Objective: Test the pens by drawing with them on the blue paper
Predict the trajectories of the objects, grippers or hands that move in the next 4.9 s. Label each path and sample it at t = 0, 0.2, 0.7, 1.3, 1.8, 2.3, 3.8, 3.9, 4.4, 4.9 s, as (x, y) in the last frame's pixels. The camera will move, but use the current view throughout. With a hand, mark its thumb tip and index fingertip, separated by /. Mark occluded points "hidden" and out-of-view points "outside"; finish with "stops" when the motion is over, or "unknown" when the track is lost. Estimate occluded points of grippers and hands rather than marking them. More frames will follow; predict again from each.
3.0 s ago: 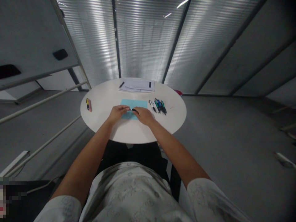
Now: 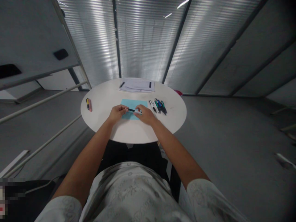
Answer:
white pen with black grip: (135, 111) (135, 111) (135, 110) (147, 105) (146, 108) (147, 109) (152, 108) (151, 107) (149, 102) (150, 103)
right hand: (135, 112)/(136, 111) (136, 110)/(136, 113) (137, 108)/(137, 107) (159, 96)/(153, 103) (152, 96)/(144, 103) (142, 109)/(141, 112) (151, 100)/(155, 98) unknown

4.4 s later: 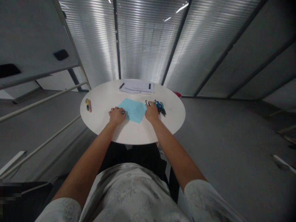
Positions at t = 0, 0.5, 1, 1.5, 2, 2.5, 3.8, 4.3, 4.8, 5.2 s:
pink pen: (90, 106) (90, 106) (90, 106) hidden hidden hidden (135, 107) stops
left hand: (124, 114)/(125, 112) (124, 114)/(125, 112) (124, 113)/(125, 111) (98, 103)/(94, 100) (97, 107)/(92, 103) unknown
right hand: (149, 109)/(145, 106) (151, 109)/(149, 108) (146, 110)/(144, 108) (142, 114)/(139, 114) (146, 111)/(144, 110) (146, 112)/(144, 108) (143, 104)/(142, 104) (145, 103)/(143, 105) (144, 105)/(142, 106) (142, 106)/(142, 106)

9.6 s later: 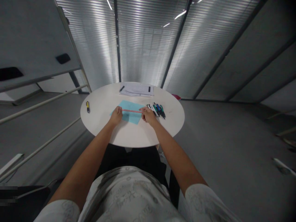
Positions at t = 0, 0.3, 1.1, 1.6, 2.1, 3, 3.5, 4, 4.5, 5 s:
pink pen: (132, 111) (132, 110) (132, 112) (132, 110) (134, 110) (145, 109) (144, 107) (141, 109) stops
thin dark pen refill: hidden hidden hidden hidden (122, 108) (121, 106) (123, 107) (127, 110) (132, 105) (131, 110)
left hand: (121, 107)/(121, 112) (122, 107)/(121, 112) (122, 107)/(121, 112) (120, 106)/(122, 111) (119, 106)/(121, 110) (116, 106)/(118, 108) (118, 106)/(119, 109) (123, 108)/(123, 111) (119, 107)/(120, 109) (128, 115)/(127, 114)
right hand: (141, 107)/(140, 110) (140, 109)/(140, 109) (139, 110)/(140, 110) (138, 113)/(139, 110) (140, 110)/(141, 109) (150, 104)/(152, 102) (147, 107)/(147, 106) (140, 113)/(139, 108) (141, 111)/(140, 112) (140, 114)/(139, 114)

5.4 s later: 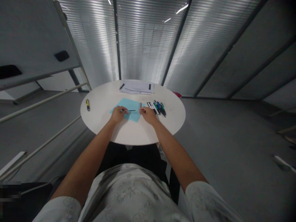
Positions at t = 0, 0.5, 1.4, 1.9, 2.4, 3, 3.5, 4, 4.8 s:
pink pen: (141, 108) (141, 108) (142, 107) (142, 108) (142, 108) (145, 107) (143, 103) (136, 114) (136, 114)
left hand: (127, 110)/(128, 112) (127, 110)/(127, 111) (120, 109)/(122, 105) (116, 109)/(117, 106) (118, 109)/(119, 106) (123, 113)/(125, 111) (123, 112)/(125, 112) (123, 112)/(125, 112) (127, 109)/(128, 110)
right hand: (140, 111)/(139, 112) (140, 109)/(140, 112) (139, 110)/(139, 110) (145, 107)/(144, 109) (143, 110)/(141, 108) (143, 110)/(144, 108) (147, 110)/(145, 104) (139, 114)/(139, 114) (138, 112)/(136, 112)

